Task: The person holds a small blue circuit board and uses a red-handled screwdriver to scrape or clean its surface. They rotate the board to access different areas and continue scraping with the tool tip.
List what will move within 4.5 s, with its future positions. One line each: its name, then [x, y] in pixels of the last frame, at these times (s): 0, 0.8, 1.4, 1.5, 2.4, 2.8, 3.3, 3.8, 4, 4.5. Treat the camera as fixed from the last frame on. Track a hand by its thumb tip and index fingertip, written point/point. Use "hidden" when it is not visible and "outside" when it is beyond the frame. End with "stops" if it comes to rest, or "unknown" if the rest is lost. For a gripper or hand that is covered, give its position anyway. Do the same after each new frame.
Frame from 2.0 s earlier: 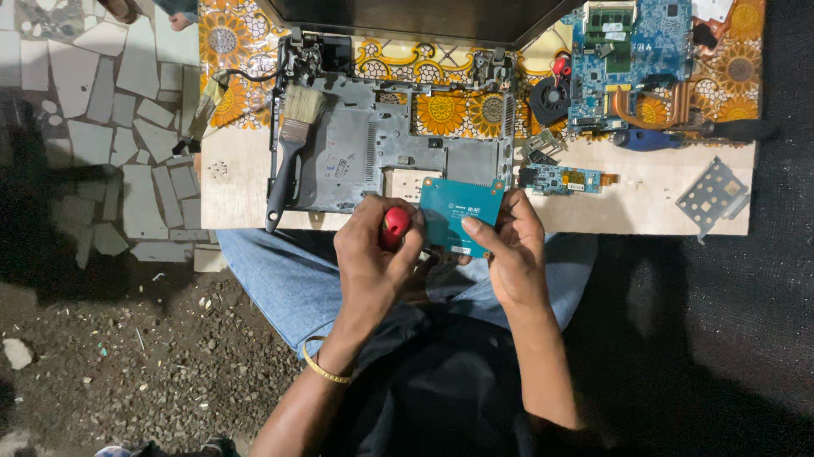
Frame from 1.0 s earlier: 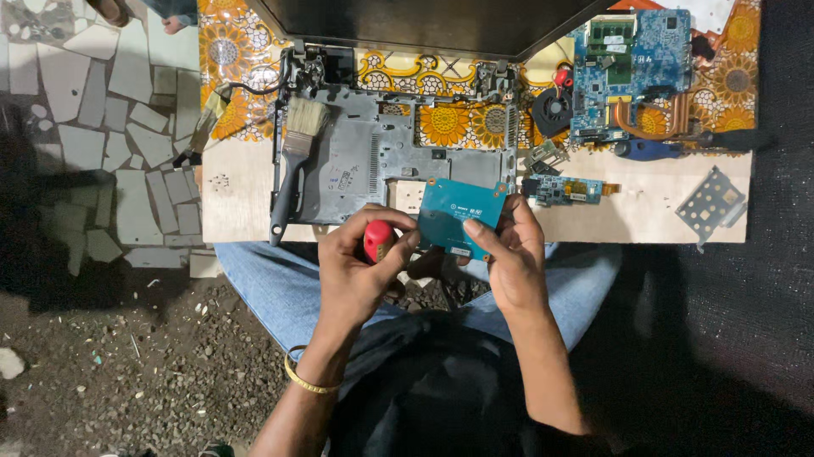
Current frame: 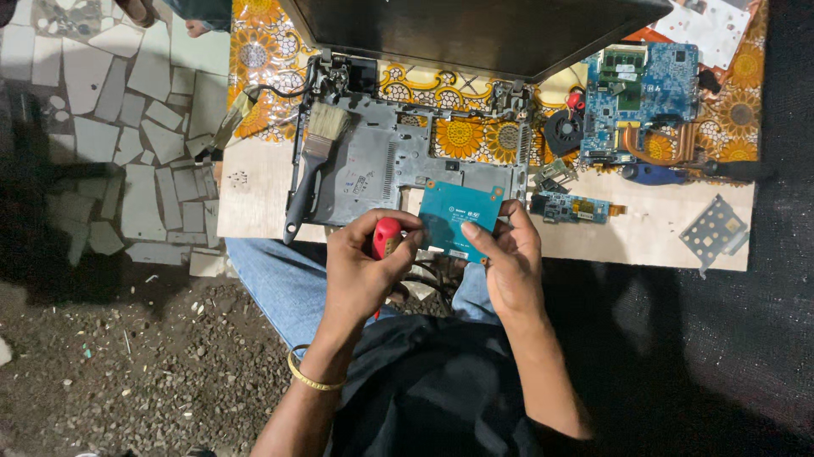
small teal circuit board: [458, 221] [458, 229] [452, 231] [452, 231] [448, 243] [451, 248] [451, 249] [453, 252] stops
red-handled screwdriver: [387, 236] [394, 242] [393, 242] [396, 242] [402, 247] [399, 254] [400, 259] [376, 262] [388, 269] [400, 271]
left hand: [421, 239]/[418, 225] [424, 238]/[424, 229] [420, 242]/[420, 235] [421, 243]/[422, 236] [430, 247]/[425, 243] [436, 257]/[433, 249] [436, 256]/[432, 249] [419, 254]/[412, 248] [430, 261]/[421, 256] [440, 260]/[432, 254]
right hand: [466, 223]/[485, 213] [463, 236]/[483, 223] [459, 234]/[476, 224] [458, 236]/[477, 225] [460, 244]/[472, 230] [461, 253]/[474, 236] [462, 256]/[474, 240] [465, 259]/[477, 242] [470, 256]/[479, 241] [473, 262]/[485, 245]

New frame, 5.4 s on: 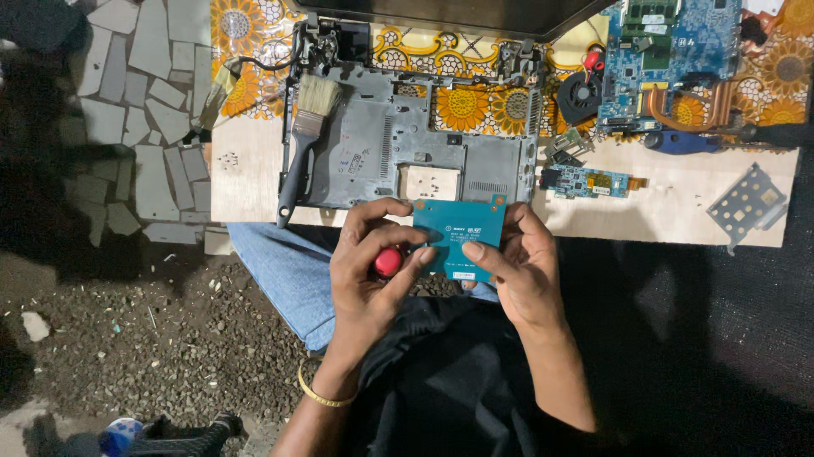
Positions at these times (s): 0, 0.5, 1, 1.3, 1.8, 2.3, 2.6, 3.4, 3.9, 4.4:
small teal circuit board: [457, 239] [459, 244] [457, 246] [453, 244] [454, 241] [454, 241] [454, 241] [471, 216] [490, 198] [482, 198]
red-handled screwdriver: [388, 261] [390, 270] [393, 271] [392, 271] [390, 267] [392, 272] [388, 281] [310, 330] [362, 317] [345, 253]
left hand: [433, 246]/[423, 237] [432, 248]/[425, 245] [425, 246]/[421, 244] [425, 247]/[421, 245] [426, 245]/[420, 240] [429, 249]/[419, 238] [430, 253]/[418, 239] [177, 338]/[238, 304] [313, 294]/[291, 287] [314, 268]/[294, 262]
right hand: [472, 244]/[485, 225] [470, 251]/[485, 232] [472, 252]/[489, 236] [472, 250]/[486, 234] [470, 245]/[485, 231] [470, 244]/[484, 230] [466, 247]/[481, 230] [485, 223]/[502, 204] [504, 204]/[520, 191] [495, 201]/[506, 183]

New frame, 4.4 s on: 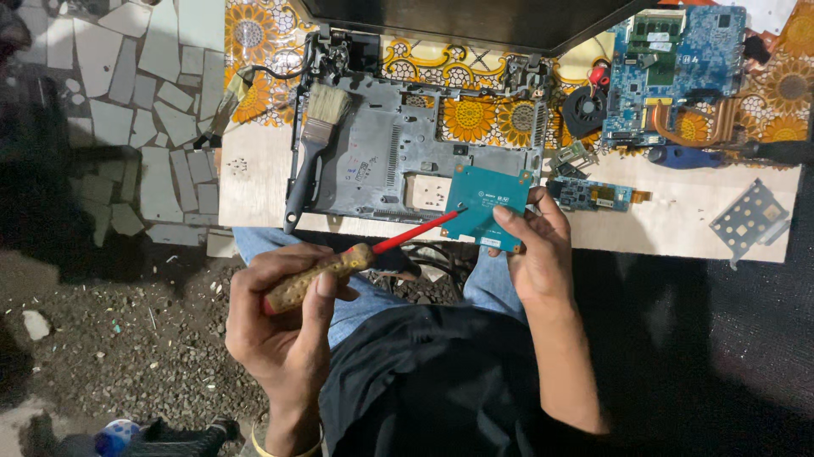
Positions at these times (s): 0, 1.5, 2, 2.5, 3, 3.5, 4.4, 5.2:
small teal circuit board: [487, 208] [491, 209] [492, 211] [495, 209] [474, 174] [442, 151] stops
red-handled screwdriver: [354, 260] [353, 251] [355, 252] [358, 248] [325, 223] [320, 226] [340, 228] [363, 234]
left hand: [323, 275]/[303, 269] [318, 260]/[300, 258] [321, 257]/[301, 258] [336, 268]/[307, 267] [286, 232]/[275, 234] [282, 235]/[272, 236] [302, 237]/[290, 236] [347, 248]/[320, 250]
right hand: [501, 211]/[511, 193] [507, 216]/[522, 198] [508, 218]/[520, 199] [510, 216]/[524, 201] [479, 174]/[493, 167] [468, 163]/[475, 160] [452, 174]/[447, 172] [468, 171]/[460, 166]

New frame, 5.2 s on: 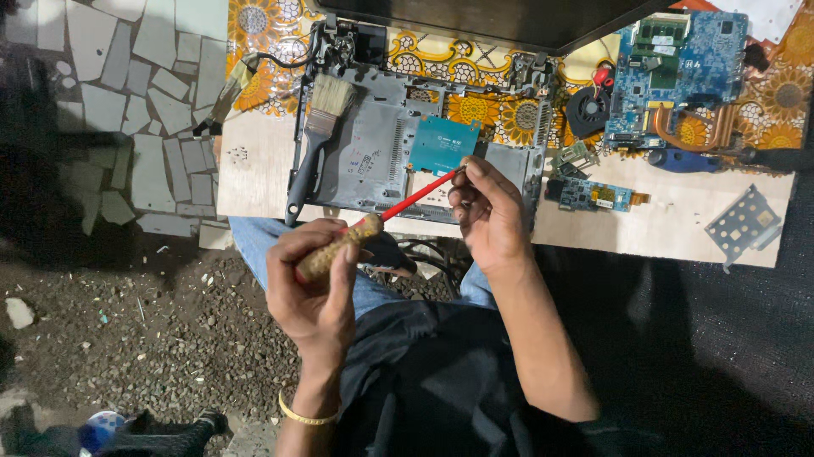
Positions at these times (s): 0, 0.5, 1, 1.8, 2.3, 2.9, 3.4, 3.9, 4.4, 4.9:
small teal circuit board: [444, 147] [444, 147] [443, 150] [447, 151] [456, 183] [458, 184] [458, 186] [454, 161] stops
red-handled screwdriver: [369, 227] [370, 225] [334, 219] [322, 222] [345, 222] [350, 217] [360, 216] [344, 214] [341, 214] [349, 217]
left hand: [352, 241]/[325, 242] [351, 242]/[329, 243] [308, 238]/[288, 237] [291, 238]/[273, 239] [319, 228]/[296, 229] [324, 223]/[300, 223] [347, 228]/[290, 217] [316, 219]/[273, 217] [310, 220]/[272, 221] [319, 223]/[281, 223]
right hand: [472, 168]/[464, 163] [469, 168]/[460, 162] [466, 147]/[484, 137] [470, 138]/[484, 136] [479, 173]/[498, 166] [477, 176]/[498, 169] [488, 179]/[506, 171] [473, 145]/[486, 133] [476, 140]/[491, 123] [449, 179]/[449, 175]

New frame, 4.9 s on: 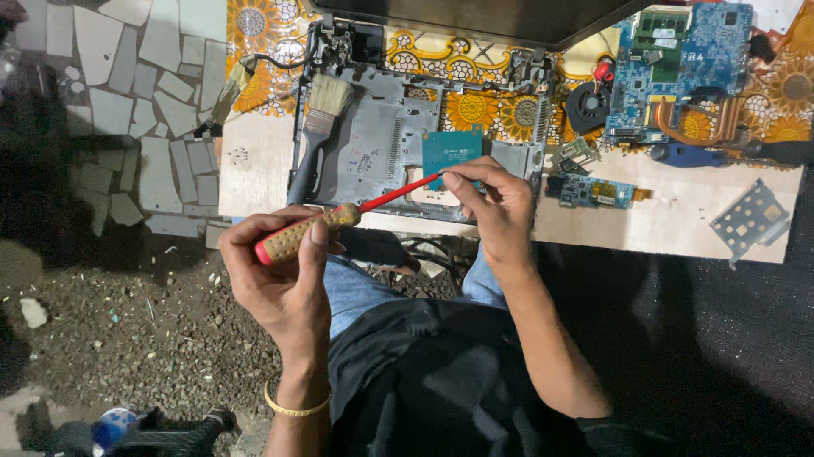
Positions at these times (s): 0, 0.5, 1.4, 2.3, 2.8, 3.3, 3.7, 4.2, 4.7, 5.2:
small teal circuit board: [453, 159] [453, 159] [453, 159] [453, 159] [455, 160] [452, 162] [496, 161] [489, 191] stops
red-handled screwdriver: [345, 216] [350, 224] [353, 232] [356, 234] [327, 229] [305, 229] [306, 234] [349, 227] [373, 231] [373, 229]
left hand: [314, 222]/[276, 222] [313, 230]/[270, 228] [317, 234]/[274, 230] [331, 243]/[283, 234] [297, 236]/[253, 233] [271, 235]/[228, 235] [268, 242]/[223, 239] [320, 242]/[269, 238] [354, 246]/[305, 244] [354, 243]/[307, 241]
right hand: [446, 177]/[446, 173] [470, 182]/[452, 190] [472, 187]/[460, 204] [469, 191]/[458, 216] [472, 145]/[486, 134] [469, 151]/[482, 135] [486, 144]/[501, 138] [485, 182]/[489, 169] [484, 186]/[490, 174] [485, 188]/[490, 181]

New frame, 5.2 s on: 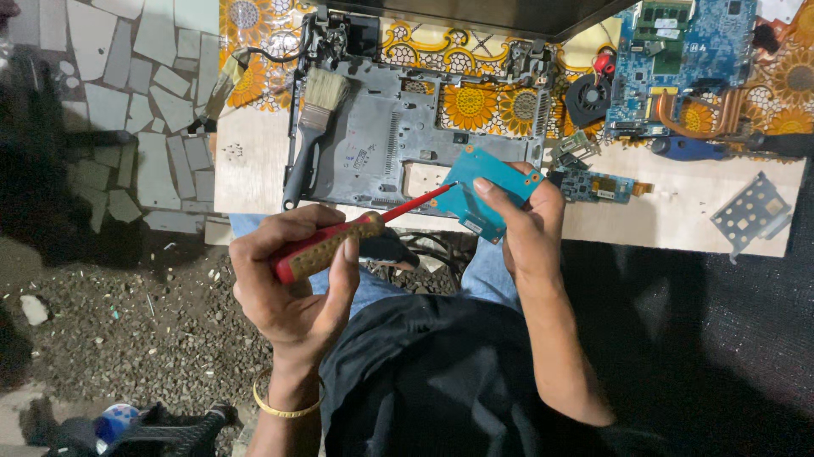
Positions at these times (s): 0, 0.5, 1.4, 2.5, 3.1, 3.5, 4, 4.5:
small teal circuit board: [485, 192] [486, 192] [485, 192] [488, 193] [490, 199] [495, 191] [492, 193] [468, 193]
red-handled screwdriver: [366, 226] [366, 226] [376, 228] [378, 228] [419, 224] [407, 242] [395, 263] [395, 282]
left hand: [348, 241]/[299, 239] [349, 240]/[298, 238] [362, 247]/[311, 238] [365, 250]/[307, 237] [412, 271]/[419, 236] [399, 280]/[402, 254] [407, 281]/[384, 250] [405, 296]/[389, 287]
right hand: [482, 183]/[488, 176] [482, 185]/[490, 177] [478, 184]/[485, 173] [481, 185]/[491, 178] [484, 192]/[492, 185] [487, 188]/[498, 179] [486, 189]/[496, 181] [463, 191]/[470, 183]

